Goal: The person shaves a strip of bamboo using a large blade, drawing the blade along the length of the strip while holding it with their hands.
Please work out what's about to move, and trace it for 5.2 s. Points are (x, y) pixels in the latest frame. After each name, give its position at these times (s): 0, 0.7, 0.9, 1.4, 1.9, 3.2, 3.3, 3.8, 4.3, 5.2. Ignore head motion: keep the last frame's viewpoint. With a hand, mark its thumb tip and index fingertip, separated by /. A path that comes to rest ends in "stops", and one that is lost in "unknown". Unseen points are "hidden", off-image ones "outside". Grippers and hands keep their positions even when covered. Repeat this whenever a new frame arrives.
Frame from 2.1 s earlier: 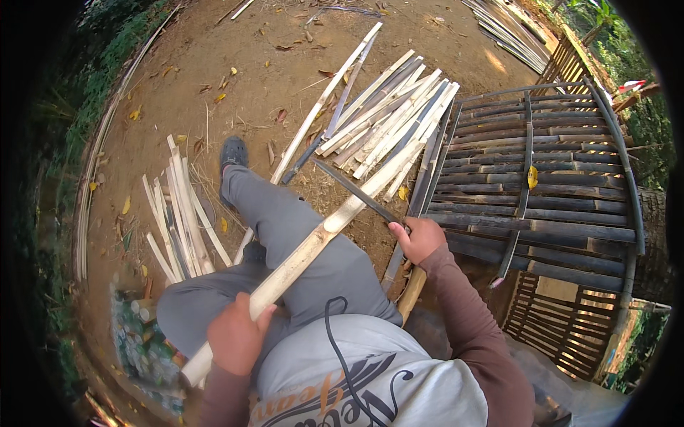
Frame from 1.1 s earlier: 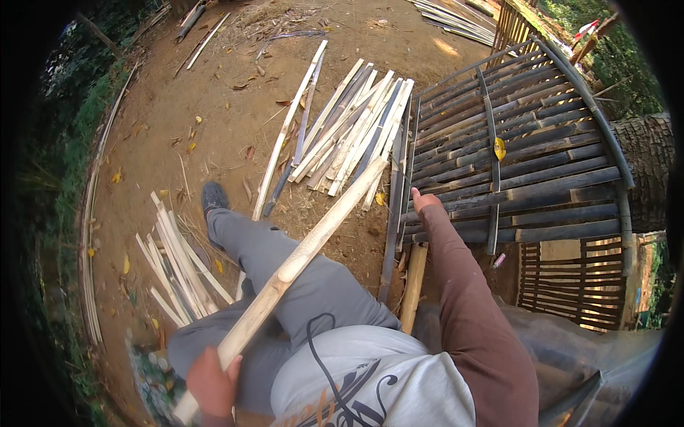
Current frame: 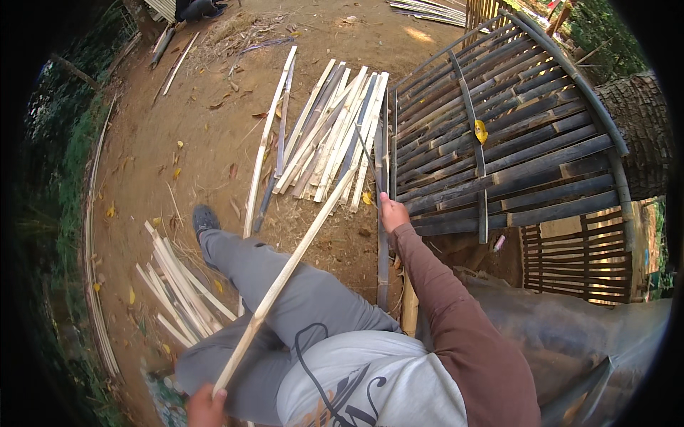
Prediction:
pale split bamboo strip: (271, 296) (267, 294) (238, 250) (204, 110) outside (215, 327) (219, 330) (238, 321) (248, 319) (246, 306)
dark machete with wooden handle: (371, 164) (369, 175) (372, 147) (309, 26) hidden (256, 259) (265, 256) (324, 222) (304, 222) (346, 184)
left hand: (225, 393)/(217, 398) (227, 388)/(219, 390) (204, 357)/(192, 358) (175, 241)/(152, 241) (161, 194)/(119, 159) (219, 320)/(213, 309) (221, 326)/(216, 315) (222, 341)/(216, 329) (233, 357)/(222, 347) (215, 358)/(205, 347)
right hand: (380, 194)/(380, 210) (366, 198)/(368, 216) (352, 166)/(342, 177) (257, 59)/(264, 71) (170, 1)/outside (293, 280)/(314, 283) (302, 273)/(323, 277) (336, 236)/(354, 249) (327, 240)/(344, 246) (356, 195)/(369, 210)

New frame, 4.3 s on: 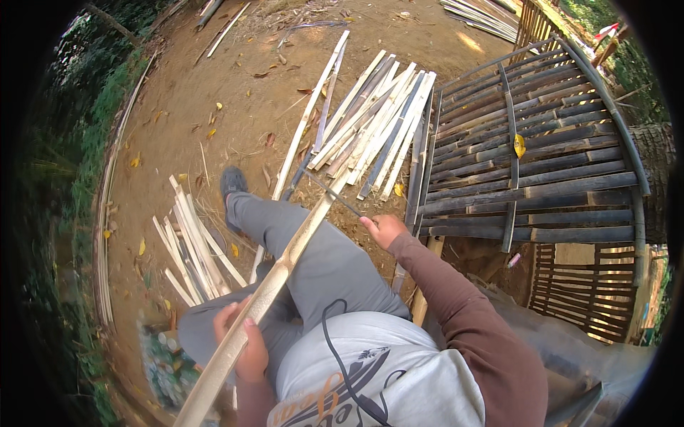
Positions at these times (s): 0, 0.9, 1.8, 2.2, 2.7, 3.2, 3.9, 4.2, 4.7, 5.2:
pale split bamboo strip: (271, 283) (268, 271) (93, 188) (56, 147) (82, 145) (281, 280) (296, 277) (308, 267) stops
dark machete with wooden handle: (339, 200) (384, 172) (357, 32) (363, 46) (319, 97) (300, 263) (326, 226) (356, 205) (355, 221) (433, 167)
left hand: (247, 319)/(238, 307) (225, 318)/(216, 306) (75, 175)/(84, 167) (74, 135)/(72, 129) (98, 183)/(97, 158) (280, 311)/(278, 295) (290, 300)/(277, 289) (300, 292)/(287, 283) stops
right hand: (359, 221)/(373, 231) (392, 184)/(401, 201) (382, 86)/(384, 129) (388, 95)/(382, 135) (355, 150)/(366, 171) (336, 283)/(358, 276) (350, 254)/(371, 254) (369, 234)/(386, 239) (378, 239)/(394, 243) (437, 186)/(434, 207)

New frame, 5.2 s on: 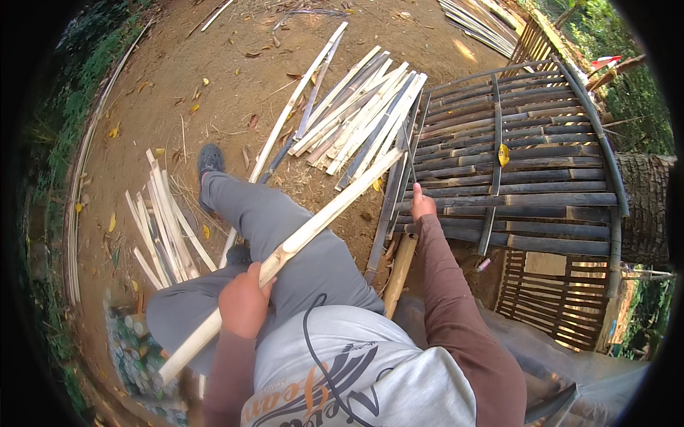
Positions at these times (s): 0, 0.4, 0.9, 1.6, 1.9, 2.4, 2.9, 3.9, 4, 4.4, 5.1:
pale split bamboo strip: (282, 255) (282, 253) (274, 260) (255, 266) (255, 270) (253, 260) (259, 259) (163, 249) (153, 248) (136, 251) (117, 249)
dark machete with wooden handle: (411, 164) (349, 199) (400, 172) (368, 182) (401, 165) (365, 181) (394, 160) (324, 108) (310, 111) (299, 119) (304, 121)
left hand: (272, 281)/(258, 270) (271, 281)/(256, 271) (267, 281)/(251, 269) (236, 302)/(216, 302) (231, 311)/(219, 312) (223, 293)/(215, 308) (230, 297)/(217, 307) (193, 243)/(166, 243) (184, 241)/(157, 241) (176, 236)/(147, 236) (143, 231)/(120, 225)
right hand: (414, 183)/(409, 204) (370, 226)/(380, 235) (397, 192)/(397, 207) (379, 209)/(384, 219) (401, 188)/(389, 210) (380, 207)/(389, 219) (404, 189)/(406, 205) (355, 148)/(350, 181) (344, 151)/(342, 183) (333, 155)/(335, 185) (335, 158)/(337, 188)

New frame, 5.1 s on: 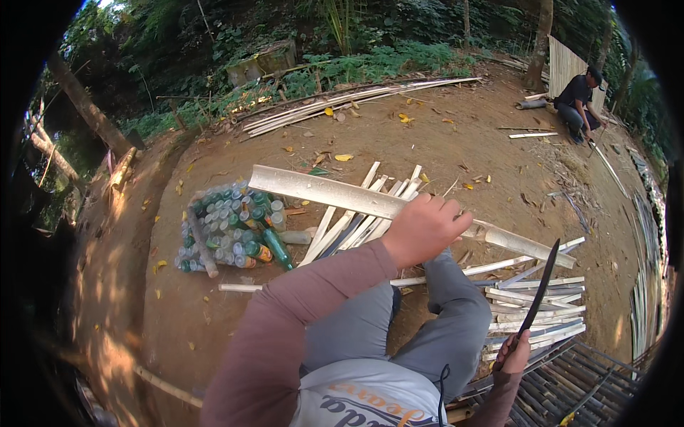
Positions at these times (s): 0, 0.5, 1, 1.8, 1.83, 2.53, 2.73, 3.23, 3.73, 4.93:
pale split bamboo strip: (427, 218) (461, 221) (478, 231) (466, 248) (467, 248) (531, 165) (566, 140) (502, 237) (464, 339) (462, 345)
dark machete with wooden handle: (541, 295) (537, 298) (556, 247) (545, 203) (539, 200) (594, 141) (625, 147) (604, 252) (475, 334) (529, 342)
left hand: (454, 239)/(456, 219) (449, 235)/(451, 210) (459, 245)/(458, 214) (458, 266)/(462, 233) (459, 266)/(465, 233) (527, 248)/(520, 187) (542, 243)/(542, 232) (454, 272)/(448, 268) (421, 352)/(419, 343) (417, 355)/(412, 346)
right hand: (530, 329)/(510, 343) (525, 331)/(506, 345) (539, 303)/(526, 322) (524, 277)/(534, 275) (522, 275)/(533, 278) (551, 211)/(560, 222) (578, 173)/(583, 193) (580, 290)/(557, 305) (470, 362)/(471, 375) (524, 357)/(513, 372)

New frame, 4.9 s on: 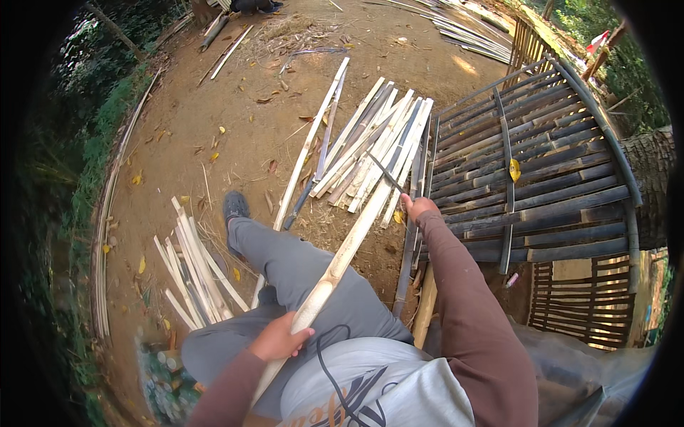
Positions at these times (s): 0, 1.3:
dark machete with wooden handle: (391, 179) (382, 193)
right hand: (403, 193)/(415, 208) (397, 222)/(403, 243)

